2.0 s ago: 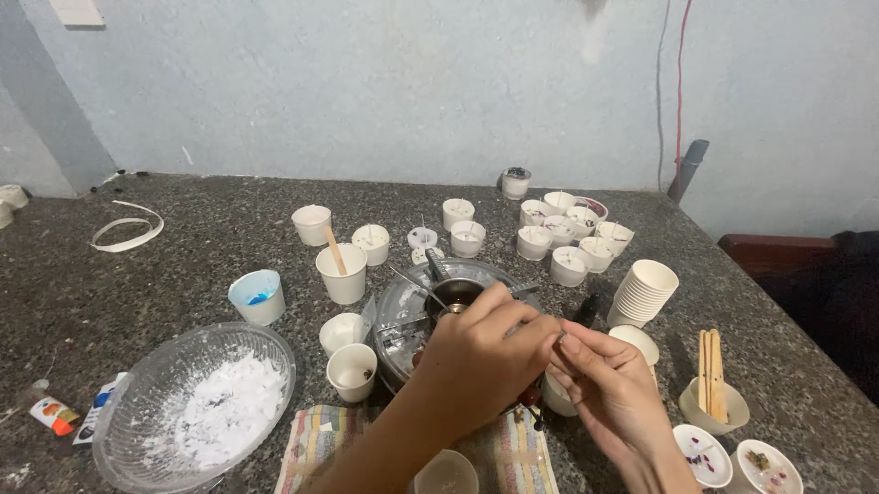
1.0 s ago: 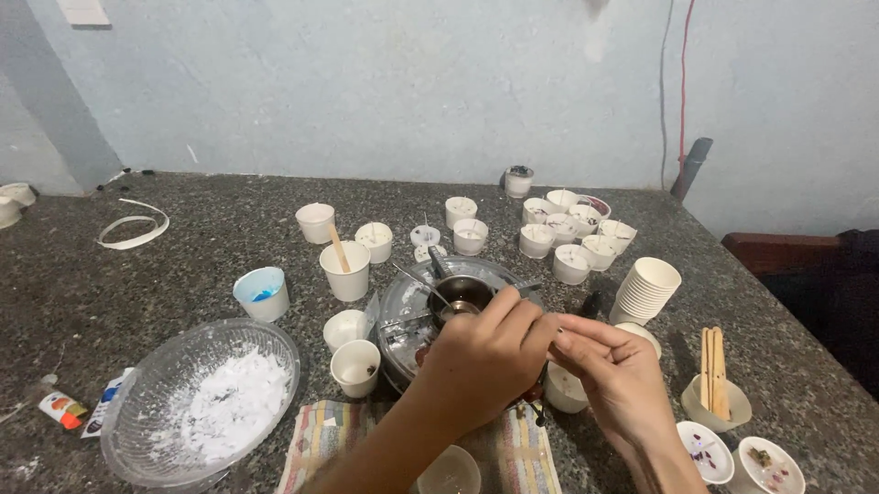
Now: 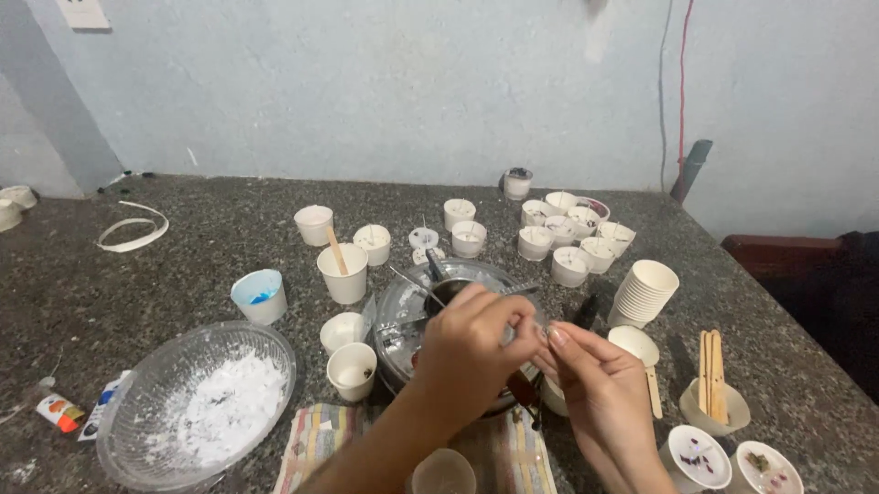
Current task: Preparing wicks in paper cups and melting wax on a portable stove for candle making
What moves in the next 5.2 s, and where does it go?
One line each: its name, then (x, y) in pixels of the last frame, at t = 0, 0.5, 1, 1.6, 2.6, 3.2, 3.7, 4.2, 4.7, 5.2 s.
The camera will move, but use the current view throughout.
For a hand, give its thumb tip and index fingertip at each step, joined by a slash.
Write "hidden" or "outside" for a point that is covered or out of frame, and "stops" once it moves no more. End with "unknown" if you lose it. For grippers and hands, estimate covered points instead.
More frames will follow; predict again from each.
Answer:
candle wick with metal tab: (547, 332) (555, 324) (551, 323) (554, 321) (549, 323) (539, 332) (531, 336) (523, 343) (510, 341) (621, 296)
left hand: (515, 313)/(525, 322) (356, 242)/(370, 233) (319, 308)/(340, 324) (323, 313)/(312, 323) (389, 277)/(410, 307) (521, 325)/(510, 346) (505, 336)/(527, 324) (507, 342)/(519, 350) (491, 341)/(508, 340) (457, 312)/(462, 290)
right hand: (555, 342)/(549, 324) (566, 333)/(551, 314) (568, 332)/(551, 317) (574, 327)/(558, 318) (566, 331)/(549, 318) (545, 346)/(539, 315) (541, 350)/(537, 327) (544, 352)/(533, 342) (533, 359)/(523, 348) (643, 304)/(635, 291)

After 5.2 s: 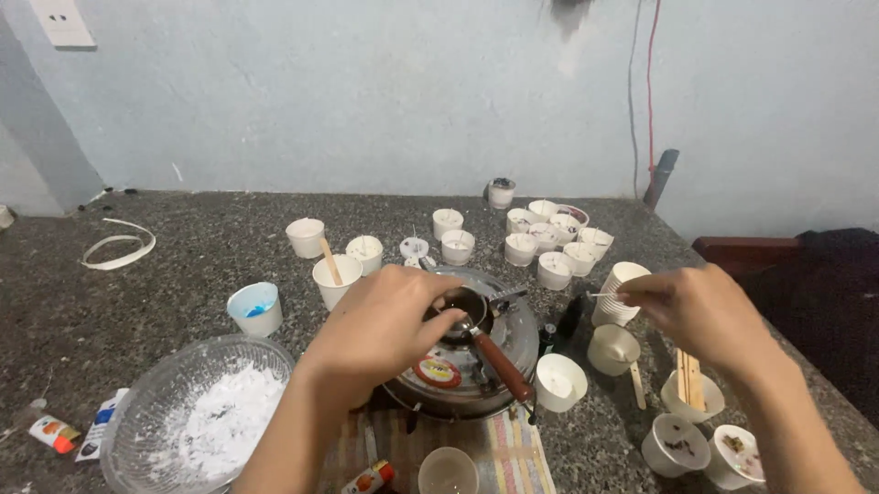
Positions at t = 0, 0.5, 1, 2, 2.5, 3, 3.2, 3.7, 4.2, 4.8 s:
candle wick with metal tab: (604, 295) hidden hidden hidden hidden hidden hidden (629, 271) stops
left hand: (458, 315)/(461, 295) (438, 306)/(435, 292) (392, 268)/(400, 274) outside outside outside outside outside outside outside
right hand: (624, 302)/(617, 291) (653, 264)/(655, 265) (639, 375)/(580, 368) outside/(499, 484) outside outside outside outside outside outside

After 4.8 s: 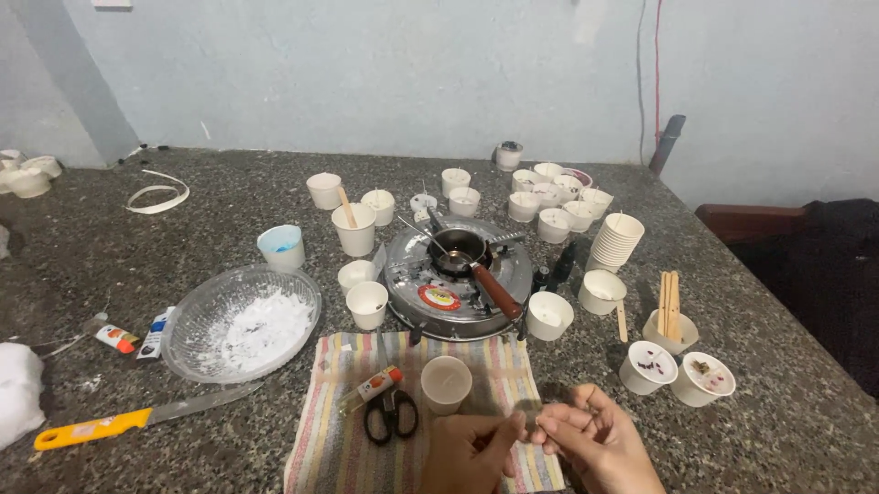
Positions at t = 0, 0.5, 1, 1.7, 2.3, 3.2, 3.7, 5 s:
metal spoon: (431, 239) (431, 239) (431, 239) (431, 239) (431, 239) (449, 225) (447, 209) hidden
left hand: (521, 413)/(515, 465) (529, 425)/(524, 462) (540, 480)/(533, 451) (528, 432)/(526, 454) (420, 328)/(437, 311) (452, 201)/(455, 197) (437, 194)/(452, 193) (195, 255)/(215, 272)
right hand: (548, 425)/(576, 411) (539, 415)/(544, 401) outside/(491, 407) (551, 404)/(531, 431) (572, 336)/(563, 343) (504, 271)/(519, 283) (508, 278)/(524, 287) (512, 267)/(517, 279)

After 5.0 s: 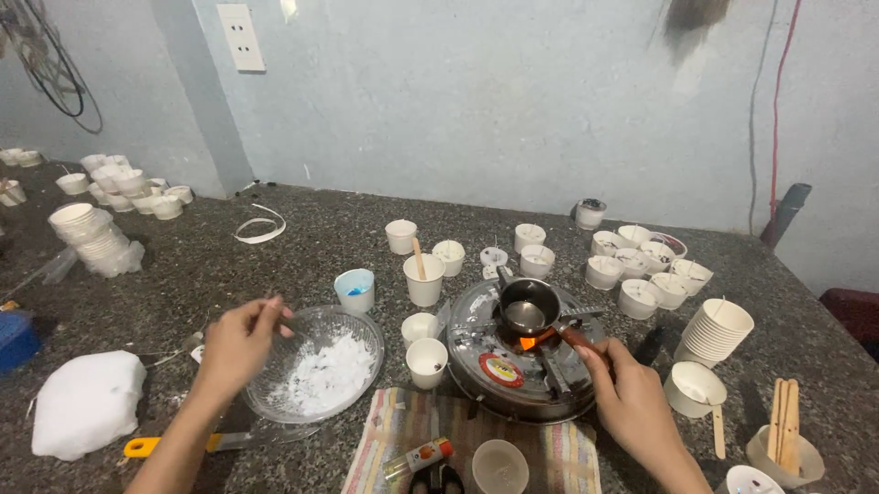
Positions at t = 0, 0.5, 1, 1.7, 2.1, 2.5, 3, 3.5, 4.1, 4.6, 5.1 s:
metal spoon: hidden (322, 349) (345, 326) (515, 290) (520, 292) (512, 296) (524, 282) (523, 296) (522, 287) (522, 291) (519, 300)
left hand: (276, 300)/(291, 316) (303, 321)/(317, 340) (301, 296)/(322, 309) (481, 246)/(495, 266) (503, 264)/(514, 273) (483, 257)/(502, 279) (509, 261)/(521, 275) (484, 259)/(503, 275) (510, 258)/(517, 276) (481, 254)/(499, 268) (511, 258)/(516, 283)

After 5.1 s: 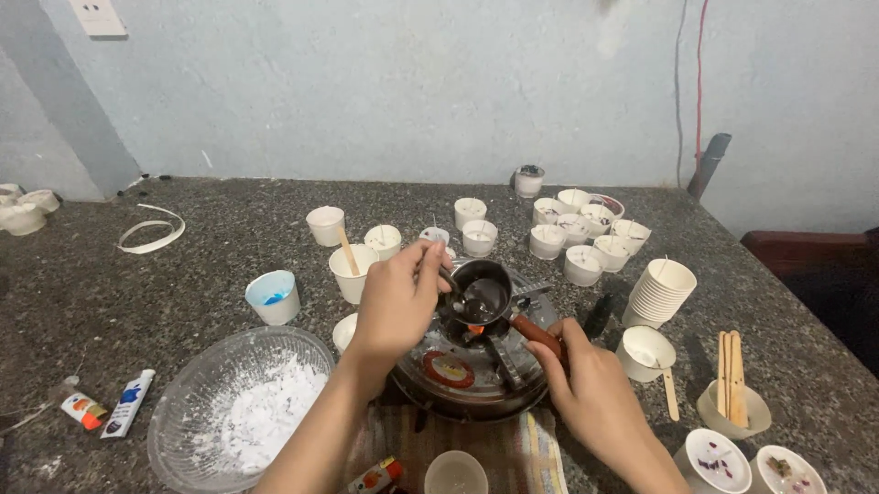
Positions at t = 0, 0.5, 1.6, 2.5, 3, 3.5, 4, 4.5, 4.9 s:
metal spoon: (456, 290) (469, 285) (457, 289) (484, 304) (483, 300) (467, 296) (463, 299) (471, 307) (471, 298)
left hand: (439, 244)/(449, 273) (464, 261)/(476, 270) (451, 257)/(444, 279) (481, 278)/(493, 297) (477, 282)/(490, 281) (468, 277)/(472, 275) (466, 272)/(464, 291) (476, 275)/(474, 306) (470, 278)/(483, 274)

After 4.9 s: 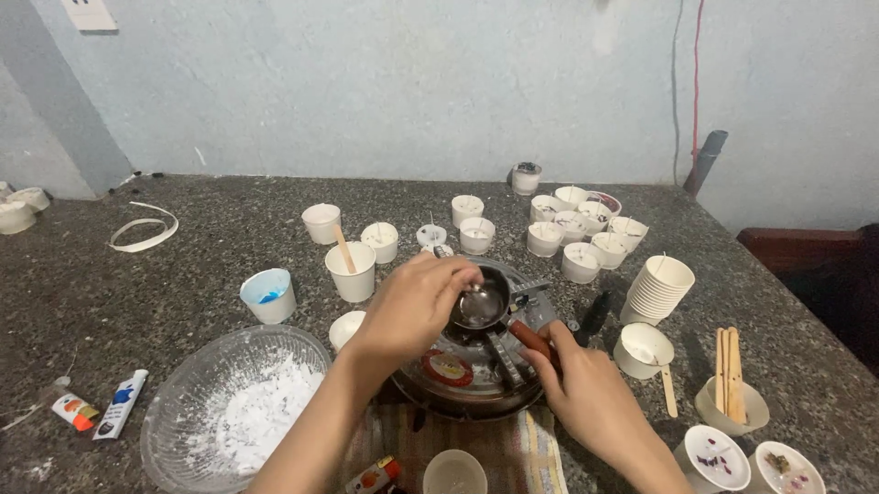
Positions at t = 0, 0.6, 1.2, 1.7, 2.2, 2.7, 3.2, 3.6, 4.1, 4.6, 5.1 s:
left hand: (467, 276)/(481, 273) (472, 278)/(482, 267) (476, 279)/(487, 279) (476, 285)/(487, 283) (475, 276)/(482, 297) (474, 281)/(485, 308) (469, 273)/(478, 308) (472, 271)/(477, 303) (457, 260)/(468, 296) (442, 250)/(453, 289) (456, 258)/(457, 290)

